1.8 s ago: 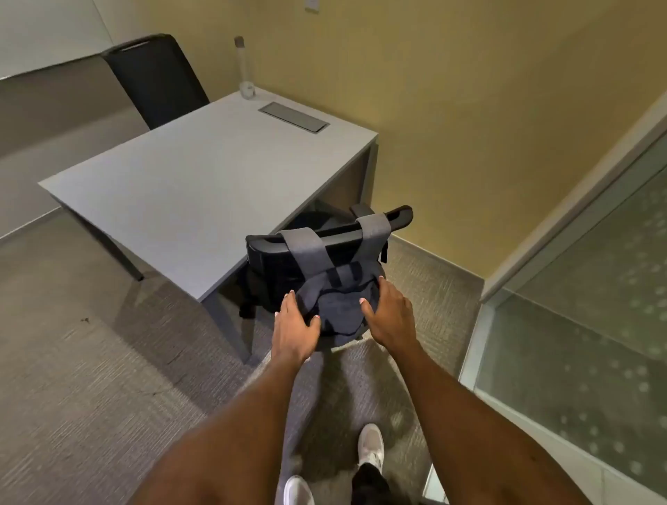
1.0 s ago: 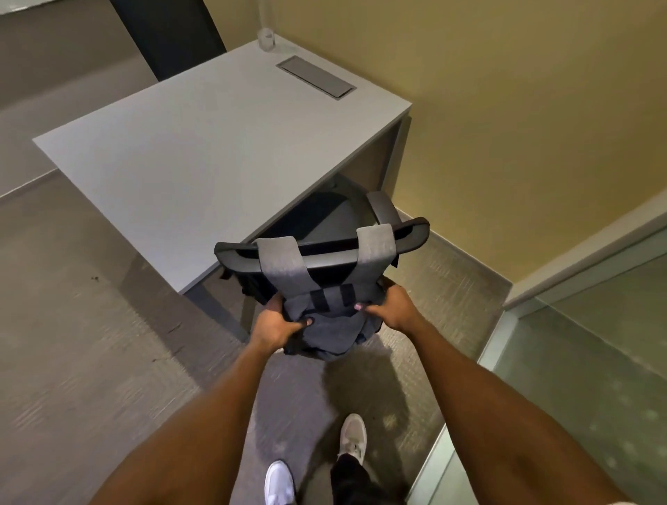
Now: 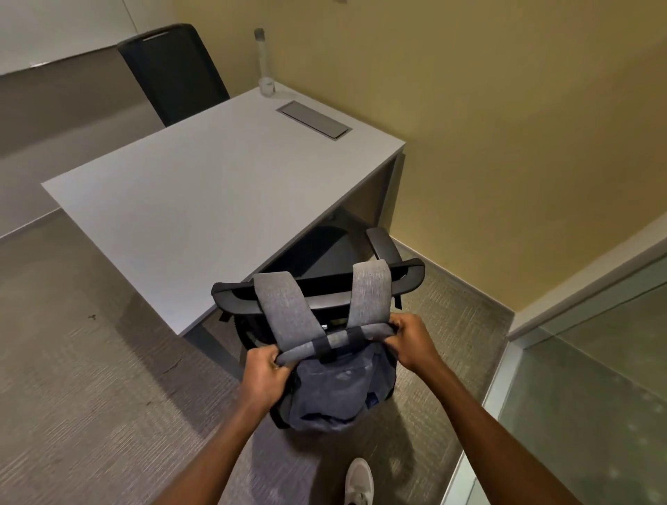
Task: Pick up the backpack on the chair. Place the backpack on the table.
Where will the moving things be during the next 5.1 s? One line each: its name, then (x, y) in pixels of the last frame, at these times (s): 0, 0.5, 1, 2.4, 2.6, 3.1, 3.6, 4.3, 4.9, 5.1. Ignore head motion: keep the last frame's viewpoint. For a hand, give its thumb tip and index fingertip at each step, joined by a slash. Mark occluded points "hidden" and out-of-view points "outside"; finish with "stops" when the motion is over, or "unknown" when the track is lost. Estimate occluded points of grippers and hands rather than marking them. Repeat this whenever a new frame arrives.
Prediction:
gray backpack: (333, 373) (338, 373) (345, 358) (258, 409) (243, 436) (293, 483) (460, 437) (563, 225) (464, 105) (431, 89)
left hand: (294, 361)/(287, 375) (313, 335)/(301, 354) (328, 328)/(311, 345) (233, 373)/(225, 393) (222, 401)/(228, 406) (275, 426)/(269, 440) (444, 370)/(443, 381) (567, 142)/(562, 143) (455, 36)/(450, 42) (419, 24)/(413, 26)
right hand: (373, 336)/(377, 339) (393, 280)/(381, 292) (414, 250)/(405, 249) (196, 316)/(194, 305) (187, 359)/(198, 362) (364, 457)/(376, 404) (540, 400)/(529, 373) (655, 175)/(654, 150) (507, 67)/(505, 46) (467, 48)/(467, 33)

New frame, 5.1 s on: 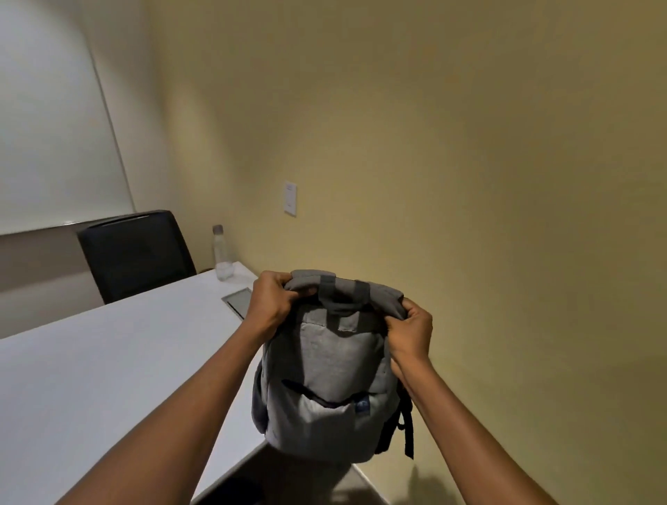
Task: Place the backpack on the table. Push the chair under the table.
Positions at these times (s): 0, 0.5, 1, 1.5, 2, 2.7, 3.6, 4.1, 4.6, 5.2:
gray backpack: (329, 370) (303, 318) (311, 311) (317, 307) stops
left hand: (311, 289)/(307, 286) (288, 250)/(287, 252) (290, 272)/(274, 267) (322, 319)/(298, 307) (319, 324)/(297, 309) (307, 383)/(289, 356) outside outside outside outside
right hand: (383, 319)/(381, 299) (332, 281)/(340, 273) (338, 265)/(342, 265) (361, 267)/(365, 260) (365, 288)/(367, 270) (365, 355)/(376, 323) outside outside outside outside

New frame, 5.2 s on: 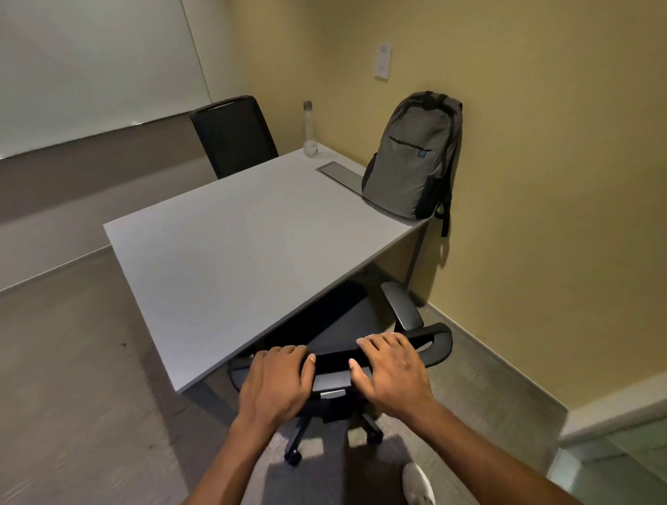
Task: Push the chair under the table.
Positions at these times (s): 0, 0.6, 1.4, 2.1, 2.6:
black office chair: (336, 370) (363, 323) (389, 276) (392, 260) (390, 263)
left hand: (311, 353)/(304, 370) (344, 304)/(338, 322) (377, 255)/(369, 274) (371, 240)/(367, 257) (370, 241)/(364, 257)
right hand: (352, 360)/(362, 346) (378, 304)/(378, 293) (400, 250)/(395, 243) (395, 231)/(390, 227) (395, 232)/(390, 229)

